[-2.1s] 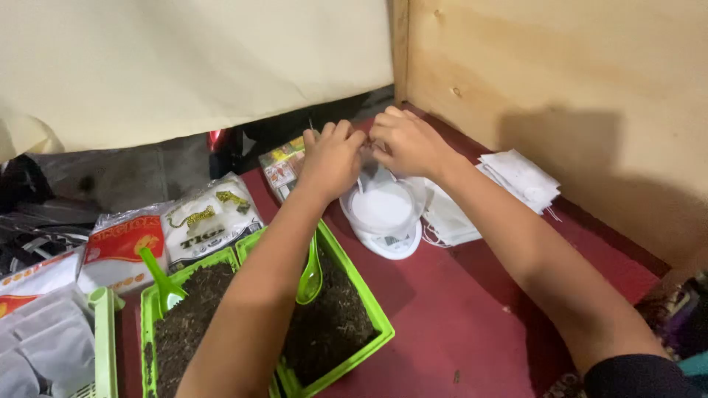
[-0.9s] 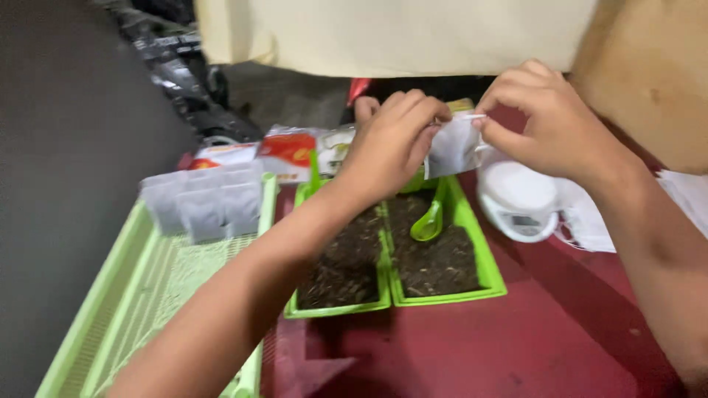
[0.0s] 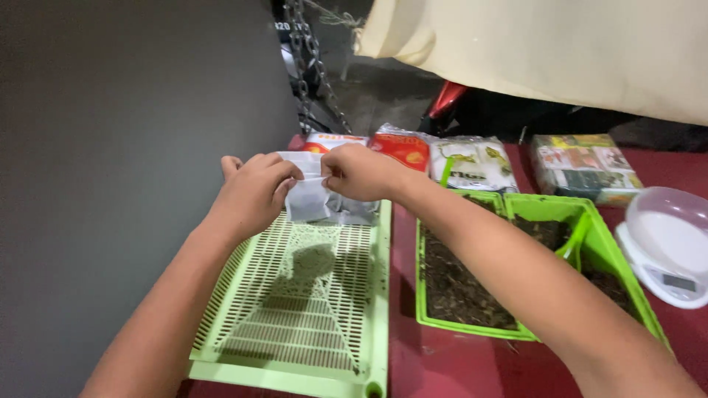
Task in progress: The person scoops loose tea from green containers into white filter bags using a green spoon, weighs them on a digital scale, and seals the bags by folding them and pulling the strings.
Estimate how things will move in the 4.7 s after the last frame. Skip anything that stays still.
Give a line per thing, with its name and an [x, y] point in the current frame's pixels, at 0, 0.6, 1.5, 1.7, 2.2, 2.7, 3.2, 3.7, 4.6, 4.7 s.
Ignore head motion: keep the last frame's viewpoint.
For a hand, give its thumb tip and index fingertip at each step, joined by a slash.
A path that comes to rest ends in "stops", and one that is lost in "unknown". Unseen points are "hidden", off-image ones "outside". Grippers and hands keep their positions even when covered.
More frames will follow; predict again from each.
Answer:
white filter bag: [308, 199] [280, 195] [287, 197] stops
left hand: [291, 184]/[294, 183] [261, 179]/[267, 173] [266, 177]/[275, 166] [267, 178]/[276, 167] [272, 177]/[273, 163] [380, 205]/[384, 185] [577, 267]/[573, 251] outside outside outside
right hand: [328, 185]/[335, 183] [293, 182]/[300, 178] [294, 180]/[302, 177] [298, 179]/[305, 175] [304, 179]/[312, 170] [391, 195]/[398, 189] [613, 269]/[611, 263] outside outside outside

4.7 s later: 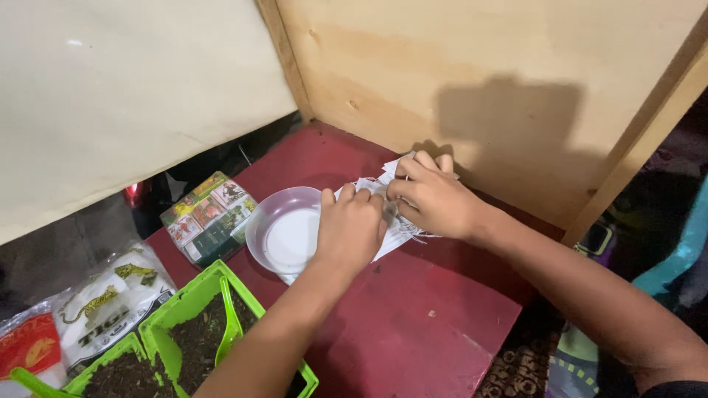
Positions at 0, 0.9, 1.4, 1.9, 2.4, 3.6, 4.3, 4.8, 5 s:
white filter bag: [392, 220] [354, 200] [339, 227] [212, 315] outside outside outside outside outside
left hand: [378, 219]/[375, 212] [328, 219]/[322, 215] [358, 254]/[321, 242] [201, 327]/[189, 326] outside outside outside outside outside
right hand: [400, 205]/[399, 200] [359, 193]/[355, 184] [336, 208]/[322, 191] [227, 281]/[222, 281] outside outside outside outside outside

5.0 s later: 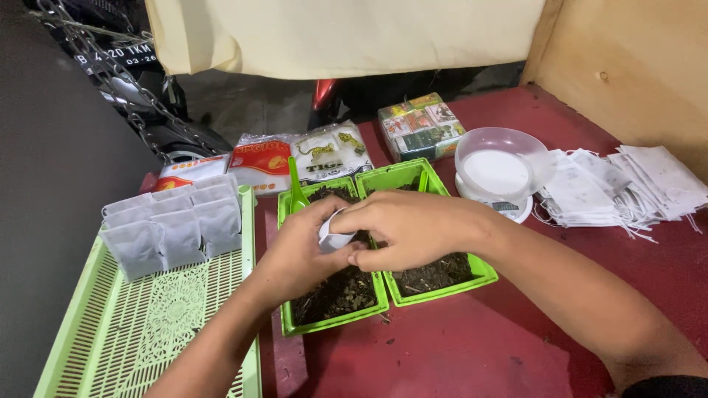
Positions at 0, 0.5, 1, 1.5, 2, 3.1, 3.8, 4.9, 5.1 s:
white filter bag: [333, 232] [329, 236] [339, 240] [336, 245] [341, 244] [338, 244] [342, 237] [366, 214] [379, 206]
green plastic spoon: [424, 181] [424, 181] [424, 181] [424, 181] [424, 181] [424, 181] [424, 181] [426, 210] [420, 206]
left hand: [359, 250]/[356, 219] [347, 266]/[357, 234] [349, 265]/[354, 239] [361, 271]/[364, 244] [366, 272]/[369, 247] [356, 269]/[362, 250] [367, 261]/[353, 248] [382, 238]/[380, 214] [392, 226]/[393, 205]
right hand: [355, 254]/[341, 252] [361, 262]/[341, 259] [362, 266]/[365, 269] [362, 269]/[350, 261] [367, 270]/[337, 253] [363, 269]/[347, 259] [375, 187]/[368, 190] [434, 177]/[424, 184] [434, 171]/[426, 177]

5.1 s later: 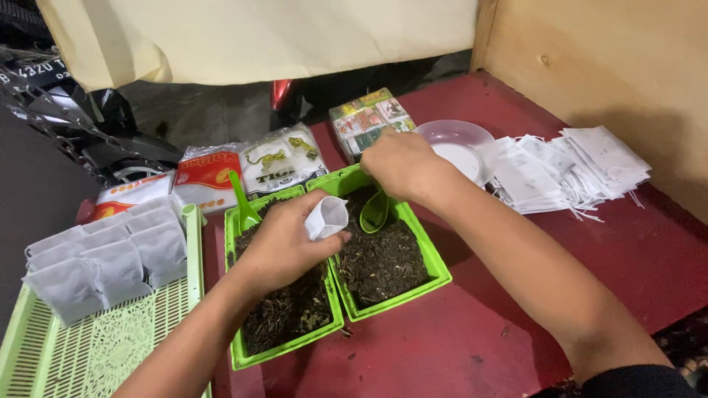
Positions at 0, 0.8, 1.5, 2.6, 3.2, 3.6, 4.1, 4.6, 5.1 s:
white filter bag: [326, 219] [341, 196] [327, 186] [331, 194] [337, 201] [326, 193] [324, 191] stops
green plastic spoon: [375, 210] [374, 181] [369, 218] [382, 148] [353, 155] [361, 150] [367, 187] [360, 216] [372, 148]
left hand: [341, 239]/[342, 216] [354, 213]/[354, 191] [343, 205]/[338, 185] [349, 217]/[349, 197] [358, 221]/[355, 209] [346, 210]/[340, 199] [343, 208]/[337, 197] stops
right hand: [385, 173]/[379, 179] [390, 179]/[375, 179] [373, 205]/[367, 201] [401, 111]/[402, 117] [368, 133]/[359, 131] [367, 133]/[362, 130] [364, 170]/[362, 167] [356, 193]/[354, 194] [385, 111]/[383, 115]

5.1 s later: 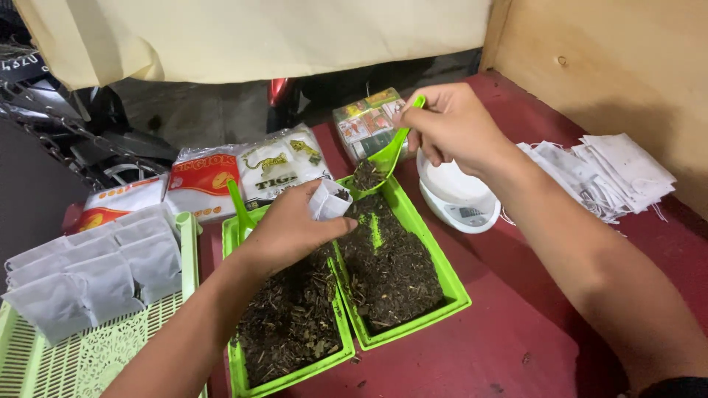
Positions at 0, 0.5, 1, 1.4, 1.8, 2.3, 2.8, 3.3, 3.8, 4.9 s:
green plastic spoon: [385, 158] [356, 158] [367, 129] [361, 185] [357, 223] [372, 212] [385, 148] [357, 160] [368, 170] [381, 146]
left hand: [350, 226]/[343, 208] [358, 216]/[353, 201] [357, 213]/[345, 194] [349, 215]/[344, 193] [352, 209]/[346, 189] [351, 214]/[346, 196] [368, 227]/[356, 209] [369, 224]/[349, 207] [356, 223]/[350, 210] [366, 231]/[353, 212]
right hand: [401, 118]/[398, 123] [371, 130]/[363, 132] [388, 101]/[387, 111] [364, 167]/[357, 165] [354, 205]/[351, 204] [375, 174]/[370, 183] [402, 103]/[408, 117] [368, 132]/[369, 135] [367, 153]/[365, 154] [395, 89]/[406, 110]

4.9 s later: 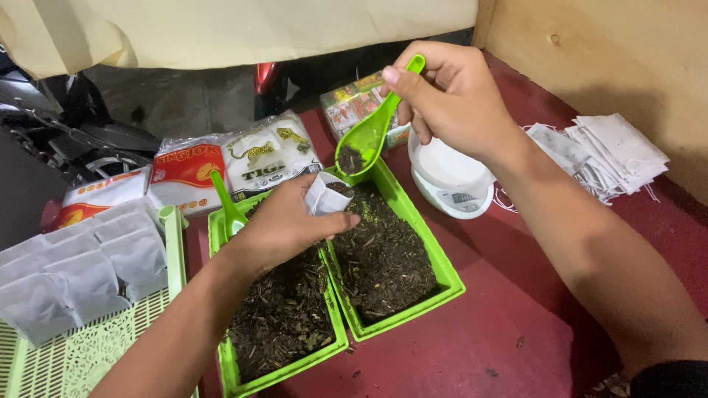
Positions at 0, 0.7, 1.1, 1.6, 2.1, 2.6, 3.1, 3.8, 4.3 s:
white filter bag: [329, 196] [323, 187] [315, 187] [321, 190] [325, 188] [319, 229] [297, 250] [297, 256] [298, 257]
green plastic spoon: [371, 133] [373, 136] [375, 226] stops
left hand: [358, 221]/[343, 202] [358, 200]/[346, 189] [350, 199]/[342, 184] [351, 204]/[343, 188] [352, 206]/[335, 168] [281, 228]/[274, 226] [265, 240]/[259, 238] [270, 246]/[266, 244] [290, 251]/[284, 250]
right hand: [384, 70]/[396, 93] [379, 83]/[386, 98] [380, 195]/[380, 191] [345, 169]/[340, 166] [349, 161]/[351, 164] [343, 194]/[347, 197] [332, 208]/[334, 208] [307, 227]/[306, 230] [294, 246]/[308, 242]

